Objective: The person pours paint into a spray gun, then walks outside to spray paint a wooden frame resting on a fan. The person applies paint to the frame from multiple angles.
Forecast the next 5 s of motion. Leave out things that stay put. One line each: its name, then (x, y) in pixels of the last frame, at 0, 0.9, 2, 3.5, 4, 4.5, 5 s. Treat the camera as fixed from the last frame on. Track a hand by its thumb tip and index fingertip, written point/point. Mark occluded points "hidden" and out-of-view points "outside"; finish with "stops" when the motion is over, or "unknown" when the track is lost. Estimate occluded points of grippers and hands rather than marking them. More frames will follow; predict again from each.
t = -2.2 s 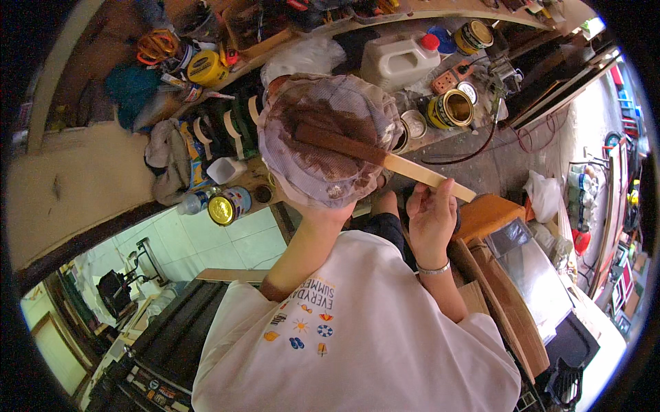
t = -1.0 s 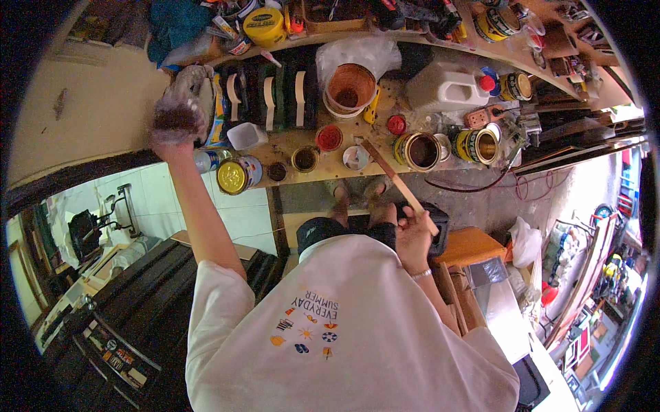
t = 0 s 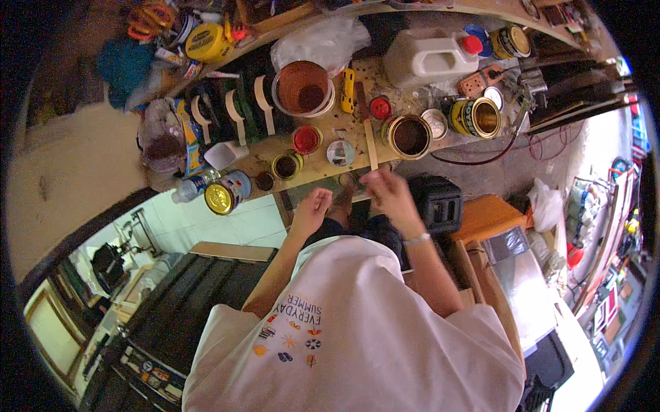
open yellow can of brown paint: (408, 136) (408, 136) (408, 136) (408, 136) (408, 136) (396, 141) (371, 151)
small gold lid with red underside: (379, 106) hidden (325, 141) (305, 138) stops
small gold lid with dark underside: (265, 181) (265, 181) (273, 179) (284, 167) stops
left hand: (330, 196)/(329, 194) (314, 196)/(300, 195) (273, 183)/(270, 171) (295, 184)/(289, 172) (303, 189)/(296, 178) (402, 169)/(368, 141) (382, 167)/(356, 149)
right hand: (374, 170)/(366, 177) (368, 123)/(362, 91) (329, 159)/(337, 132) (354, 191)/(355, 182) (461, 201)/(457, 206) (529, 141)/(526, 146) (509, 110)/(505, 112)

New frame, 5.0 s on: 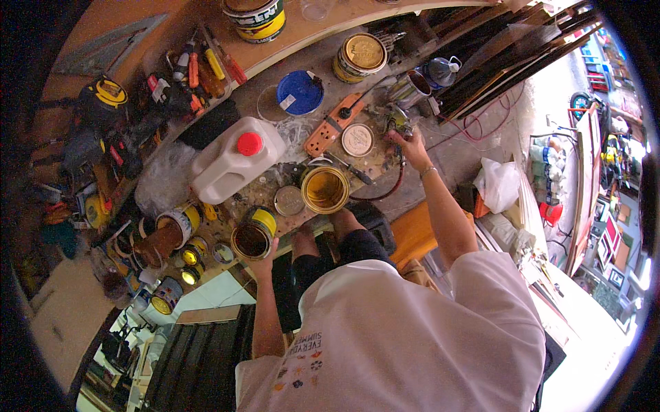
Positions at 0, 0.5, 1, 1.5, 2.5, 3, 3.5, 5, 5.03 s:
open yellow can of brown paint: (253, 238) (243, 250) (238, 282) (300, 278) (414, 257) (427, 260) (428, 255) (413, 256) (412, 256)
metal spray gun: (404, 103) (418, 106) (448, 175) (382, 203) (404, 186) (399, 190) stops
red air hose: (390, 192) (389, 199) (397, 246) hidden hidden hidden hidden hidden hidden
left hand: (274, 241)/(247, 233) (271, 250)/(234, 237) (268, 281)/(210, 253) (332, 283)/(248, 251) (397, 264)/(319, 245) (400, 267)/(328, 255) (401, 265)/(340, 258) (409, 266)/(330, 264) (410, 266)/(330, 265)
right hand: (392, 131)/(392, 132) (399, 137)/(404, 129) (414, 203)/(419, 192) (386, 234)/(384, 216) (416, 218)/(406, 194) (413, 220)/(402, 197) (412, 223)/(401, 198) (408, 226)/(399, 204) (407, 225)/(398, 204)

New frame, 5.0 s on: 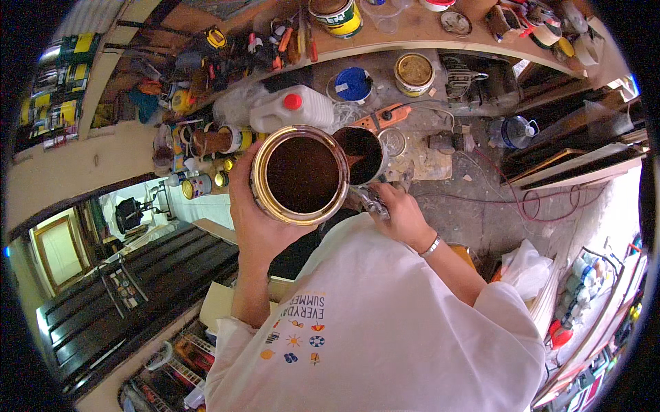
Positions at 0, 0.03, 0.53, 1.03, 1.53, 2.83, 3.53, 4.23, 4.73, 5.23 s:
open yellow can of brown paint: (300, 175) (300, 175) (294, 175) (286, 189) (280, 189) (277, 159) stops
metal spray gun: (365, 171) (365, 171) (360, 164) (363, 166) (378, 160) (452, 200) (432, 194) (445, 181) (470, 181) (451, 202)
shiny spray gun cup lid: (253, 174) (253, 174) (253, 174) (253, 174) (253, 174) (253, 174) (262, 168) (255, 214) (482, 212) (520, 211)
left hand: (322, 208)/(255, 147) (323, 208)/(255, 148) (327, 210)/(247, 161) (324, 211)/(297, 185) (334, 208)/(295, 180) (302, 171)/(282, 157) (272, 168)/(251, 165) (269, 215)/(248, 195) (469, 237)/(465, 192) (498, 228)/(518, 203)
right hand: (375, 212)/(376, 191) (375, 211)/(375, 190) (373, 204)/(371, 180) (372, 206)/(371, 182) (369, 196)/(369, 182) (414, 215)/(425, 206) (389, 213)/(397, 205) (404, 206)/(417, 193) (433, 215)/(449, 197) (444, 223)/(458, 206)

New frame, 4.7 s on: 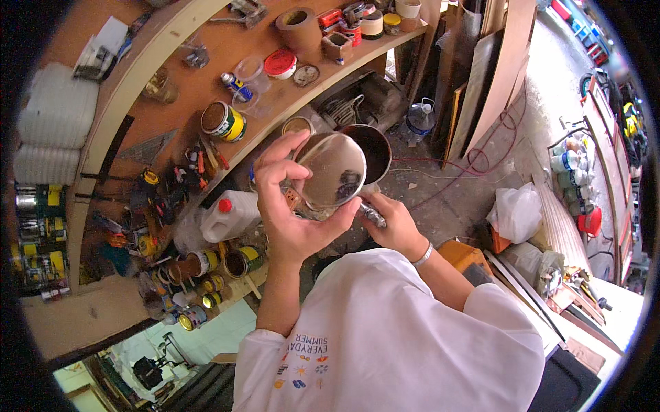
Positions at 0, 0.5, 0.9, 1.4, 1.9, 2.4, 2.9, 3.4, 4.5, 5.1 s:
metal spray gun: (369, 175) (369, 201) (377, 207) (378, 197) (380, 193) (385, 191) (382, 196) (373, 196) (452, 132) (410, 141)
shiny spray gun cup lid: (330, 170) (383, 151) (397, 149) (411, 147) (413, 141) (403, 143) (391, 146) (383, 145) (473, 104) (427, 116)
red air hose: hidden hidden hidden hidden hidden hidden hidden hidden (441, 226) (415, 226)
left hand: (355, 197)/(304, 167) (386, 179)/(371, 148) (408, 168)/(408, 135) (408, 163)/(415, 141) (410, 160)/(418, 138) (410, 156)/(417, 134) (396, 156)/(406, 136) (385, 158)/(399, 145) (247, 157)/(294, 110) (274, 201)/(293, 209)
right hand: (363, 220)/(363, 198) (378, 220)/(376, 200) (378, 224)/(371, 196) (384, 222)/(376, 184) (389, 217)/(382, 177) (388, 214)/(379, 176) (387, 214)/(377, 181) (383, 219)/(373, 187) (436, 166)/(433, 162) (398, 176)/(399, 164)

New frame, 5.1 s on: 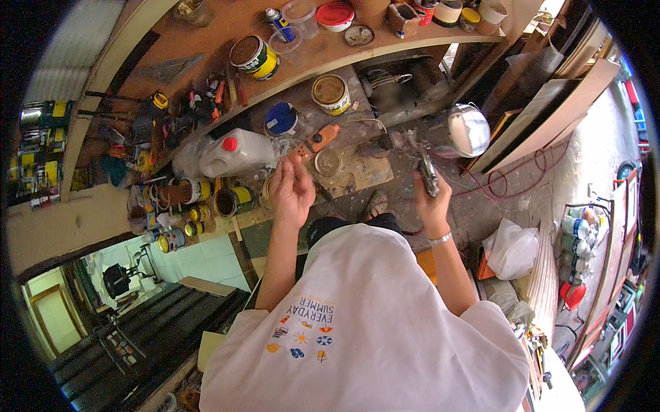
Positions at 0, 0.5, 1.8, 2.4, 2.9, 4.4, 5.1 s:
metal spray gun: (441, 146) (368, 144) (371, 157) (474, 151) (579, 241) hidden hidden
shiny spray gun cup lid: (469, 130) (381, 125) (389, 145) (505, 145) (594, 238) hidden hidden
red air hose: (412, 233) (348, 212) hidden hidden (468, 241) (594, 231) (620, 200)
left hand: (278, 160)/(295, 175) (281, 194)/(296, 210) (265, 162)/(290, 192) (393, 246)/(390, 238) (420, 205)/(415, 197) (532, 176)/(524, 167) (570, 171)/(565, 166)
right hand: (415, 177)/(421, 164) (354, 167)/(360, 156) (348, 188)/(361, 172) (431, 188)/(455, 175) (556, 258)/(569, 255) (639, 226)/(638, 227) unknown

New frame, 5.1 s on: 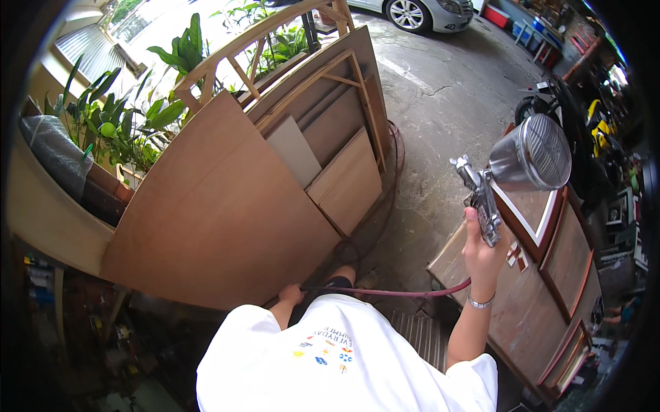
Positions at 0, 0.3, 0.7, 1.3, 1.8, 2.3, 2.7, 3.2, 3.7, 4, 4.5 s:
metal spray gun: (495, 173) (479, 108) (395, 54) outside (355, 7) (330, 35) (327, 41) (347, 17) (405, 19) (436, 52) (469, 79)
shiny spray gun cup lid: (547, 151) (517, 81) (408, 29) outside outside (324, 18) (315, 23) outside (398, 0) (429, 28) (463, 63)
red air hose: (397, 294) (423, 242) (409, 155) (397, 89) (398, 61) (395, 76) (392, 89) (395, 70) (430, 79) (465, 79) (492, 96)
left hand: (305, 293)/(300, 289) (367, 242)/(367, 231) (403, 120)/(395, 103) (380, 141)/(376, 145) (371, 136)/(361, 140) (369, 64)/(354, 66) (373, 63)/(361, 67) (410, 119)/(406, 123) (442, 129)/(441, 133) (474, 124)/(469, 129) (534, 162)/(529, 164)
right hand: (469, 212)/(473, 210) (457, 138)/(460, 146) (386, 79)/(391, 75) (367, 12)/(368, 13) (354, 21)/(355, 25) (336, 48)/(335, 50) (339, 52)/(338, 57) (357, 30)/(352, 36) (415, 36)/(406, 41) (447, 64)/(439, 68) (478, 89)/(470, 93)

